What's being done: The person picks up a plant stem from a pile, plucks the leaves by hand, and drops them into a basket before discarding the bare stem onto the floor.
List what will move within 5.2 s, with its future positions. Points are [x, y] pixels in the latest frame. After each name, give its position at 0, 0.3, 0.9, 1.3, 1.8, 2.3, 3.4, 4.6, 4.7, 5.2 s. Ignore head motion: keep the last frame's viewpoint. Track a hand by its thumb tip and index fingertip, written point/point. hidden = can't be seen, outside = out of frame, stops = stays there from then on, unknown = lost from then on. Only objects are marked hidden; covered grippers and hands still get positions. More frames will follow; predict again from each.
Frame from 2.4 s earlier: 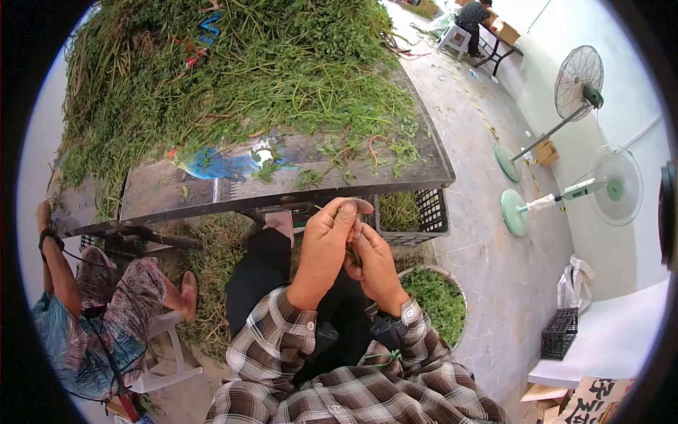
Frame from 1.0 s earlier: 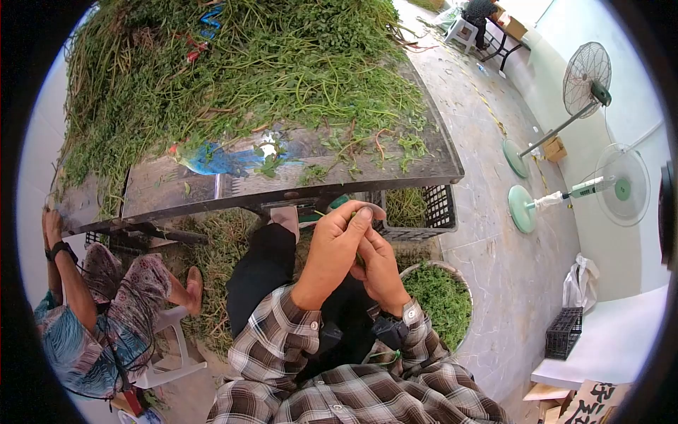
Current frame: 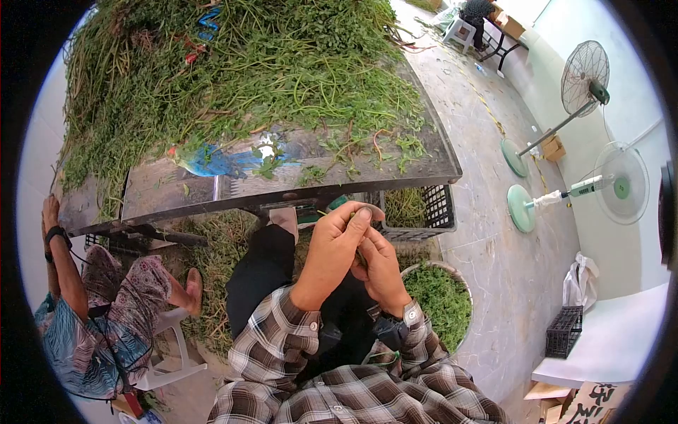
small bunch of bare green stems: [360, 257] [360, 256] [356, 261] [357, 260] [356, 261] [354, 264] hidden [357, 242] [357, 242] [376, 243]
left hand: [369, 211]/[381, 217] [369, 210]/[381, 218] [369, 212]/[379, 217] [367, 212]/[378, 221] [367, 213]/[377, 221] [367, 212]/[378, 221] [364, 215]/[374, 222] [350, 199]/[369, 203] [351, 198]/[371, 204] [383, 209]/[396, 210]
right hand: [361, 233]/[347, 227] [362, 233]/[347, 227] [356, 233]/[347, 240] [357, 236]/[342, 229] [356, 237]/[342, 229] [353, 238]/[339, 245] [344, 244]/[335, 254] [368, 237]/[358, 240] [366, 238]/[354, 239] [378, 245]/[361, 243]

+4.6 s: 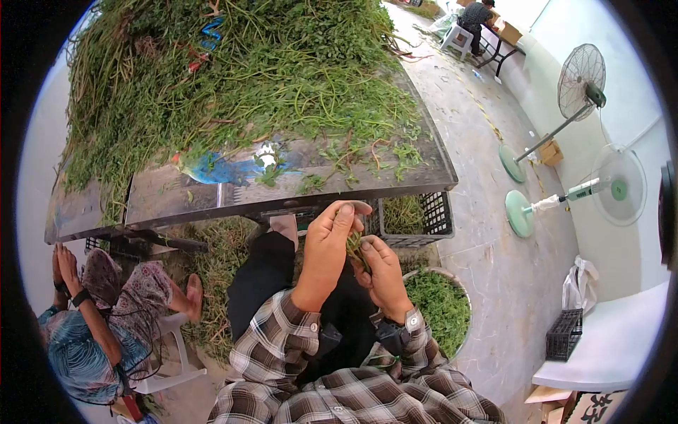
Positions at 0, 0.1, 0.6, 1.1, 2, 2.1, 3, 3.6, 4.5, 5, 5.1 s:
small bunch of bare green stems: [356, 248] [355, 247] [374, 248] [384, 249] [398, 227] [400, 227] [386, 238] [385, 249] [405, 251] [472, 199] hidden
left hand: [349, 206]/[367, 211] [350, 205]/[369, 211] [380, 215]/[393, 217] [389, 218]/[397, 213] [399, 238]/[398, 237] [400, 237]/[399, 235] [387, 230]/[386, 235] [387, 235]/[385, 239] [401, 248]/[402, 242] [381, 217]/[388, 218] [367, 207]/[377, 210]
right hand: [366, 243]/[356, 246] [364, 244]/[353, 245] [376, 250]/[360, 249] [395, 250]/[385, 253] [408, 238]/[397, 236] [406, 239]/[396, 236] [409, 244]/[399, 244] [391, 257]/[376, 262] [402, 257]/[389, 261] [486, 204]/[478, 200] [472, 216]/[478, 207]

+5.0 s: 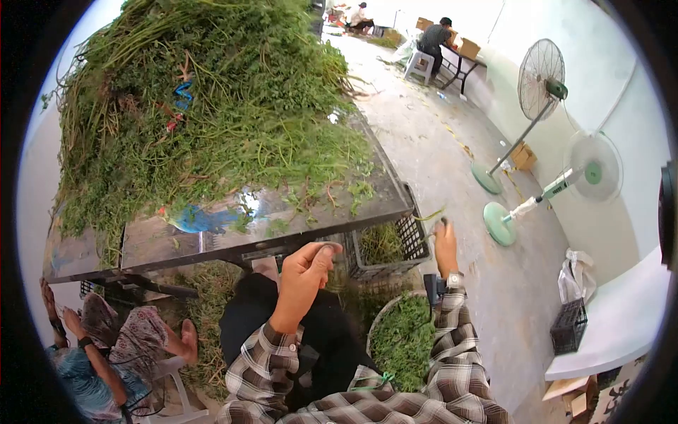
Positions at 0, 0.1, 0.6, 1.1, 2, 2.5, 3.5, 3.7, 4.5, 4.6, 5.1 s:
handful of leafy green stalks: hidden hidden [253, 140] [253, 140] [186, 139] [118, 189] [118, 189] [118, 189] [118, 189] [118, 189] hidden
large branched plant with a thick tan stalk: [185, 69] [185, 69] [185, 69] [185, 69] [185, 69] [185, 69] [154, 89] [155, 89] [164, 133] [176, 143] [200, 177]
left hand: [330, 249]/[339, 250] [316, 242]/[328, 244] [208, 209]/[231, 208] [192, 219]/[213, 218] [191, 223]/[210, 222] [187, 224]/[207, 222] [196, 225]/[214, 225] [191, 225]/[209, 225] [189, 226]/[207, 224] [188, 224]/[205, 222] [217, 220]/[231, 212]
right hand: [446, 222]/[439, 220] [437, 236]/[443, 226] [413, 190]/[406, 184] [261, 132]/[261, 131] [245, 125]/[249, 114] [241, 177]/[235, 157] [169, 109]/[170, 119] [175, 114]/[176, 123] [212, 186]/[223, 192] [230, 198]/[242, 201] [286, 242]/[283, 247]

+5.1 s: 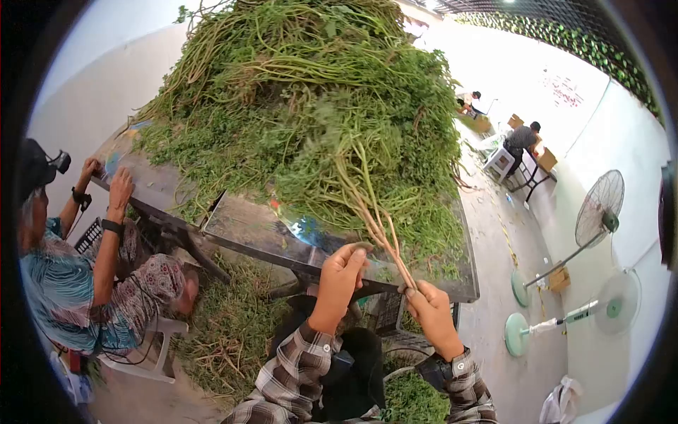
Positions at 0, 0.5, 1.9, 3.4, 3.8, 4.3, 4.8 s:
large branched plant with a thick tan stalk: [367, 210] [380, 234] [390, 253] stops
thin leafy stem with a curved tan end: hidden [329, 141] [308, 127] [254, 353] [240, 359] [198, 357] [224, 366]
left hand: [362, 250]/[371, 248] [386, 256]/[384, 249] [286, 110]/[305, 114] [211, 398]/[214, 399] [242, 376]/[237, 362] [200, 363]/[204, 361] [221, 370]/[226, 371]
right hand: [411, 292]/[402, 294] [416, 315]/[414, 305] [424, 342]/[422, 336] [253, 365]/[253, 364] [246, 373]/[245, 370] [245, 375]/[241, 375] [240, 379]/[248, 382]

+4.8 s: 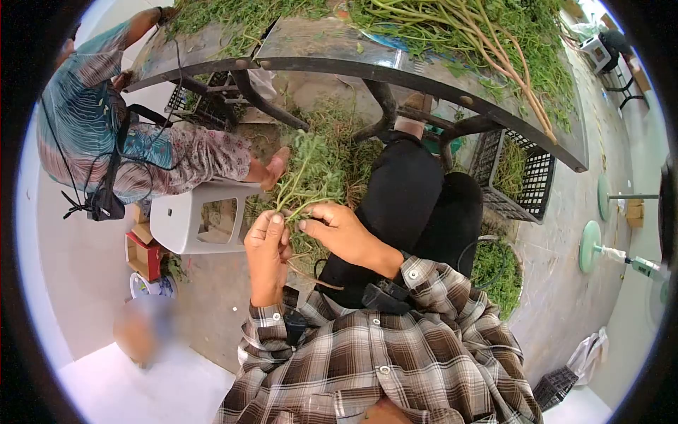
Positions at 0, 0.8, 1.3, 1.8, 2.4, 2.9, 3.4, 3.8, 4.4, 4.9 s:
thin leafy stem with a curved tan end: [282, 210] [225, 214] [258, 219] [250, 213] [230, 245] [241, 241] [263, 234] [271, 236] [230, 244] [236, 234]
left hand: [276, 214]/[283, 216] [221, 212]/[228, 217] [255, 218]/[260, 225] [250, 208]/[251, 213] [231, 252]/[232, 248] [240, 248]/[247, 254] [261, 243]/[265, 239] [278, 243]/[280, 234] [232, 251]/[235, 255] [238, 240]/[243, 247]
right hand: [300, 225]/[311, 229] [312, 240]/[309, 256] [298, 227]/[290, 220] [302, 258]/[308, 257] [310, 216]/[313, 220] [300, 223]/[292, 208] [302, 245]/[293, 235] [304, 251]/[303, 247] [312, 209]/[310, 221] [299, 252]/[285, 232]

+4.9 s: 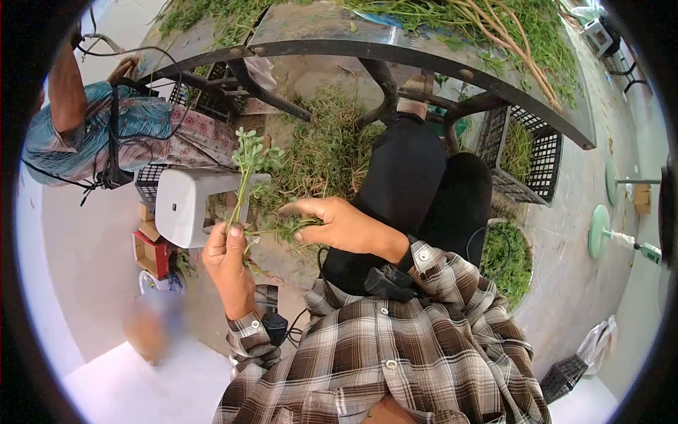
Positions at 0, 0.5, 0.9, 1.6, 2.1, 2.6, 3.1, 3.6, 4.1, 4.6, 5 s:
thin leafy stem with a curved tan end: [234, 219] [250, 229] [231, 242] [256, 230] [266, 237] [286, 241] [252, 239] [271, 235] [282, 238] [248, 229] [285, 196]
handful of plucked green leaves: hidden hidden hidden hidden hidden hidden [302, 218] [314, 233] [334, 242] [355, 250] [525, 271]
left hand: [236, 225]/[242, 233] [255, 231]/[255, 244] [231, 245]/[239, 254] [263, 235]/[258, 240] [268, 243]/[262, 244] [286, 251]/[280, 250] [253, 247]/[256, 253] [268, 242]/[271, 250] [284, 250]/[285, 259] [242, 227]/[249, 232] [281, 198]/[285, 208]
right hand: [299, 235]/[285, 216] [303, 221]/[310, 218] [308, 191]/[305, 198] [305, 199]/[300, 187] [303, 224]/[291, 209] [300, 223]/[309, 220] [305, 189]/[297, 196] [296, 243]/[281, 222] [295, 209]/[298, 208] [351, 223]/[338, 226] [541, 261]/[536, 255]

